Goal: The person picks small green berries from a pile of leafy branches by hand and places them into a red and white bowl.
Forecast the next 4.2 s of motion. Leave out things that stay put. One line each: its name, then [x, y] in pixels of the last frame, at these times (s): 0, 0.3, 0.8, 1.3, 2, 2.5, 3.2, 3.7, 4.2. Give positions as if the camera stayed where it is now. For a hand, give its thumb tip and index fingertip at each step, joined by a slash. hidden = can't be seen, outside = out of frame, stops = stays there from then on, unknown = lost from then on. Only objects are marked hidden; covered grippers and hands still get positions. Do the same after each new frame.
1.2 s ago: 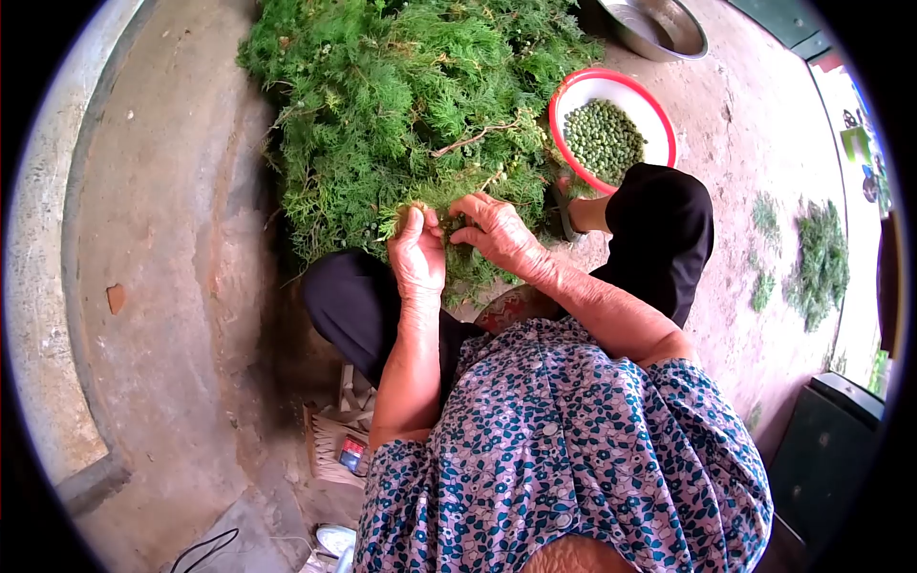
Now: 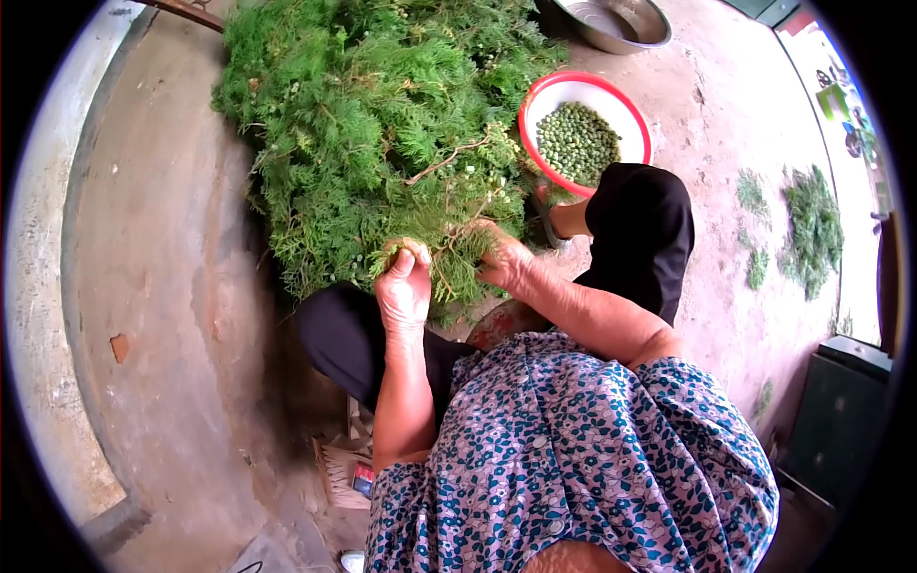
leafy green sprig with berries: [443, 251] [474, 236] [474, 211] [460, 224] [437, 249] [435, 247] [425, 239] [429, 240] [445, 236]
left hand: [399, 253]/[408, 249] [422, 243]/[427, 239] [466, 251]/[464, 241] [433, 250]/[432, 237] [455, 253]/[447, 236] [456, 254]/[451, 244] [433, 240]/[438, 242] [439, 240]/[431, 238] [462, 239]/[449, 230]
right hand: [452, 222]/[445, 230] [478, 229]/[465, 221] [481, 222]/[478, 223] [473, 216]/[477, 220] [467, 286]/[469, 266] [478, 218]/[479, 232] [484, 226]/[480, 235] [471, 232]/[467, 245] [483, 226]/[488, 220]

